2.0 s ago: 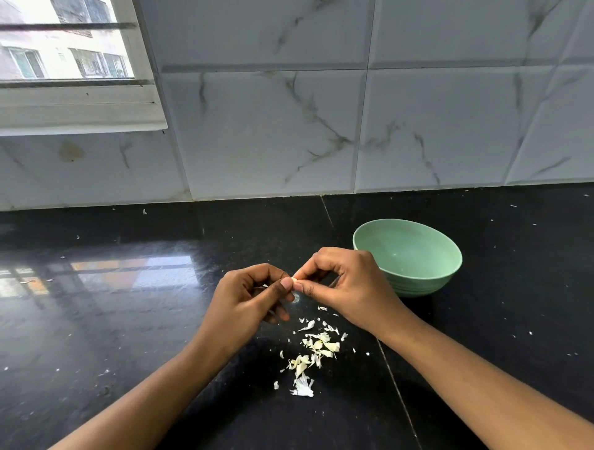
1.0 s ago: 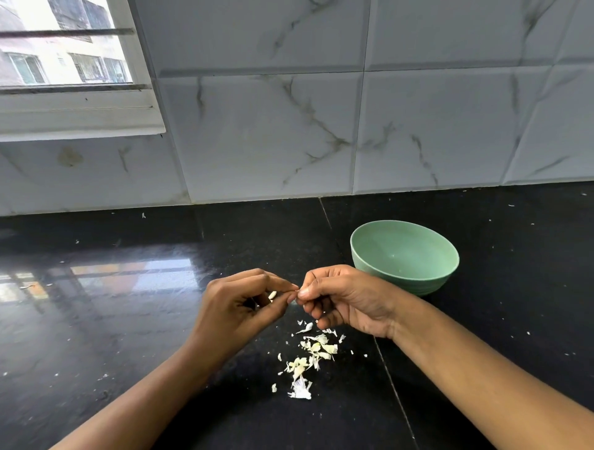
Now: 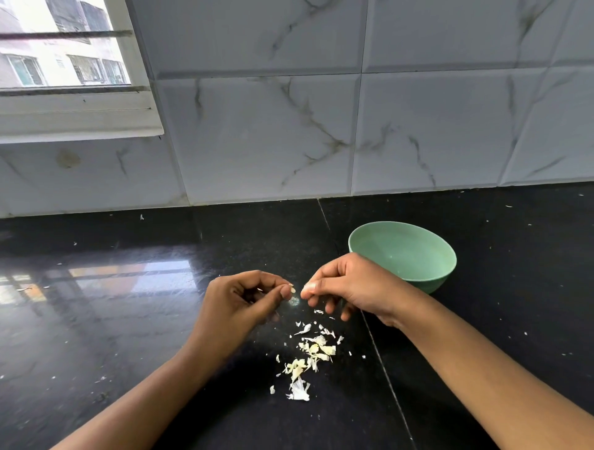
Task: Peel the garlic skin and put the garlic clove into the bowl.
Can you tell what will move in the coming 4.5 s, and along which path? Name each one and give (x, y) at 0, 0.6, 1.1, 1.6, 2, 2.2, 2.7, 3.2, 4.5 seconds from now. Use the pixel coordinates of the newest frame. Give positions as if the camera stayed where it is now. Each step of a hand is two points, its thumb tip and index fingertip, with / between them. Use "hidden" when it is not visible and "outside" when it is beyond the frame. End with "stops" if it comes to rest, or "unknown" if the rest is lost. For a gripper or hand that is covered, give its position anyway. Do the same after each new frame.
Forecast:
small garlic clove: (291, 289) (293, 291) (279, 280) (286, 285) (292, 289) (295, 292) (289, 285) stops
left hand: (290, 291)/(291, 289) (290, 289)/(292, 293) (278, 281)/(286, 285) (300, 295)/(293, 298) (295, 297)/(299, 286) (298, 295)/(297, 290) (286, 287)/(288, 288) (288, 288)/(291, 295) (292, 292)/(293, 288)
right hand: (305, 288)/(303, 299) (287, 301)/(295, 291) (293, 289)/(298, 299) (301, 286)/(306, 298) (293, 289)/(299, 309) (291, 287)/(301, 310) (305, 298)/(297, 291) (287, 292)/(293, 290) (293, 286)/(294, 287)

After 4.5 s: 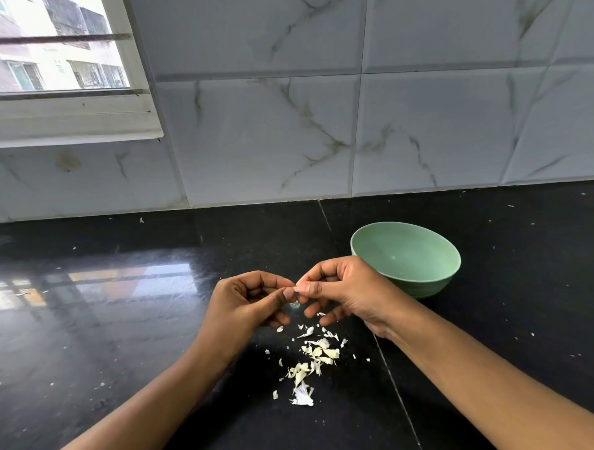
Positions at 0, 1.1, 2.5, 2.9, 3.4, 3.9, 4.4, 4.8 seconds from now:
small garlic clove: (295, 289) (292, 289) (294, 287) (292, 286) (296, 295) (323, 268) (414, 239) (401, 278)
light green bowl: (407, 259) (407, 259) (407, 259) (407, 259) (407, 259) (407, 259) (403, 261) (417, 275)
left hand: (294, 295)/(296, 290) (294, 283)/(305, 306) (293, 289)/(296, 301) (292, 290)/(296, 299) (313, 315)/(301, 305) (319, 289)/(320, 291) (364, 262)/(360, 231) (356, 272)/(373, 228)
right hand: (295, 288)/(296, 289) (294, 287)/(299, 288) (303, 281)/(295, 273) (318, 292)/(289, 270) (291, 302)/(293, 294) (323, 271)/(325, 266) (413, 247)/(409, 238) (414, 275)/(390, 276)

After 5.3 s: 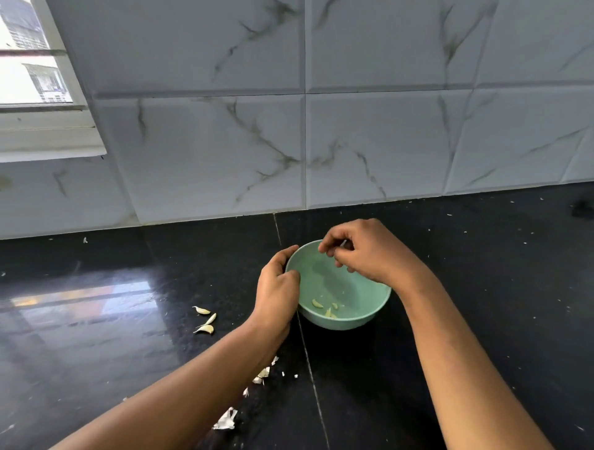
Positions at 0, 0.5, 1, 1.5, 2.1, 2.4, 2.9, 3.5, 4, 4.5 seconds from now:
yellowish garlic clove: (202, 311) (202, 311) (194, 309) (224, 319) (224, 318) (221, 311) (242, 325) hidden hidden hidden
left hand: (292, 284)/(300, 250) (182, 288)/(191, 270) (177, 315)/(190, 300) (196, 313)/(205, 289) (223, 323)/(225, 328) (219, 318)/(225, 328) (219, 344)/(234, 308) (220, 346)/(235, 308) (222, 350)/(235, 309) (226, 350)/(235, 306)
right hand: (337, 249)/(319, 252) (229, 302)/(214, 301) (190, 316)/(191, 305) (225, 317)/(226, 323) (224, 314)/(221, 314) (221, 318)/(214, 310) (241, 323)/(238, 317) (247, 330)/(240, 333) (251, 333)/(244, 336) (246, 338)/(240, 337)

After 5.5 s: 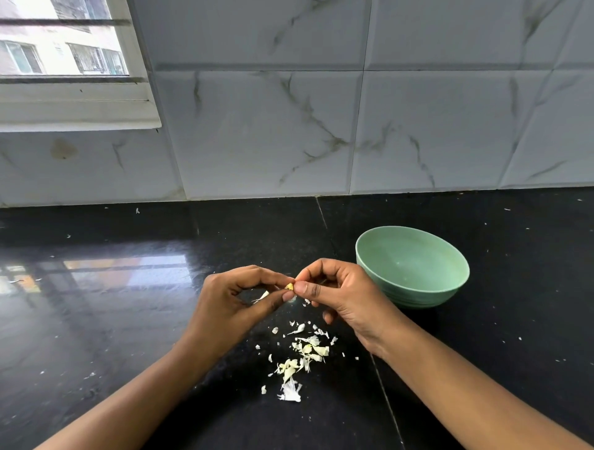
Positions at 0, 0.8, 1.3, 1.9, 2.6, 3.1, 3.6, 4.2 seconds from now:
yellowish garlic clove: (290, 287) (292, 287) (290, 282) (290, 283) (296, 289) (302, 296) (295, 287) (295, 286)
left hand: (299, 296)/(295, 284) (298, 299)/(295, 283) (298, 287)/(293, 282) (291, 297)/(294, 288) (296, 305)/(299, 296) (300, 310)/(306, 295) (294, 300)/(296, 289) (294, 300)/(296, 289)
right hand: (292, 289)/(296, 287) (292, 285)/(294, 292) (295, 288)/(301, 296) (318, 292)/(301, 297) (294, 292)/(295, 287) (306, 286)/(306, 296) (304, 289)/(314, 292) (302, 294)/(306, 288)

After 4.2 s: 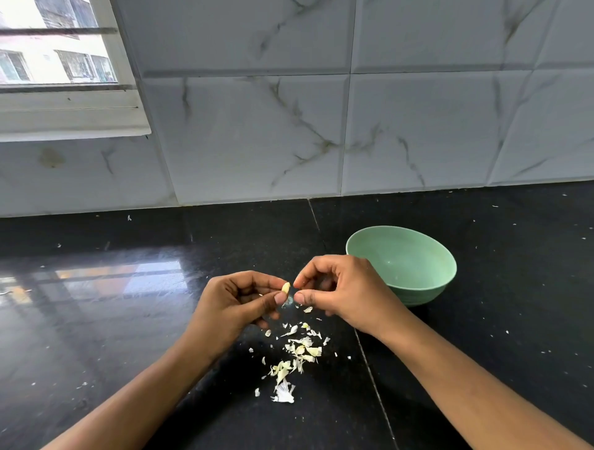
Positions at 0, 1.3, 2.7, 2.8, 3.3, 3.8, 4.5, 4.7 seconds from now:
left hand: (285, 302)/(287, 291) (289, 306)/(293, 292) (290, 306)/(292, 299) (291, 308)/(295, 301) (289, 307)/(294, 301) (285, 301)/(287, 294) (288, 305)/(287, 300) (292, 308)/(291, 302)
right hand: (293, 296)/(297, 290) (286, 285)/(290, 294) (284, 293)/(287, 293) (288, 292)/(290, 293) (291, 288)/(291, 294) (291, 288)/(293, 291) (289, 291)/(289, 295) (285, 298)/(293, 299)

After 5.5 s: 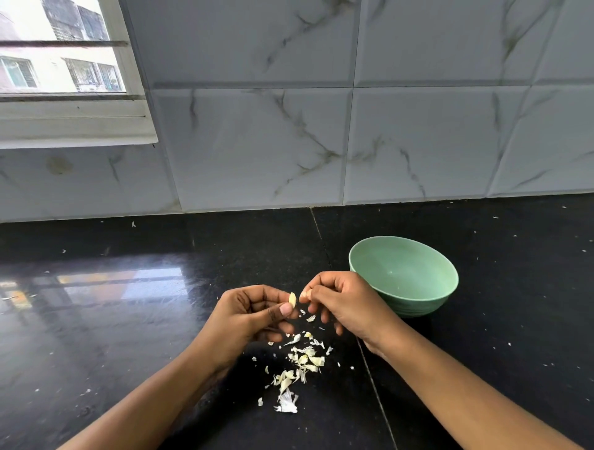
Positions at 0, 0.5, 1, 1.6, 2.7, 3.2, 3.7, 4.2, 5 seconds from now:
yellowish garlic clove: (292, 300) (291, 297) (292, 298) (287, 294) (289, 298) (289, 302) (297, 318) (293, 308) (284, 295)
left hand: (292, 312)/(295, 306) (291, 309)/(294, 302) (290, 309)/(292, 295) (283, 300)/(287, 291) (290, 301)/(285, 295) (288, 305)/(286, 301) (298, 319)/(299, 314) (290, 309)/(291, 304) (279, 297)/(276, 292)
right hand: (306, 291)/(301, 304) (303, 292)/(300, 290) (293, 296)/(294, 296) (288, 298)/(294, 300) (299, 306)/(299, 302) (290, 301)/(293, 305) (295, 316)/(303, 326) (293, 306)/(297, 317) (299, 299)/(287, 298)

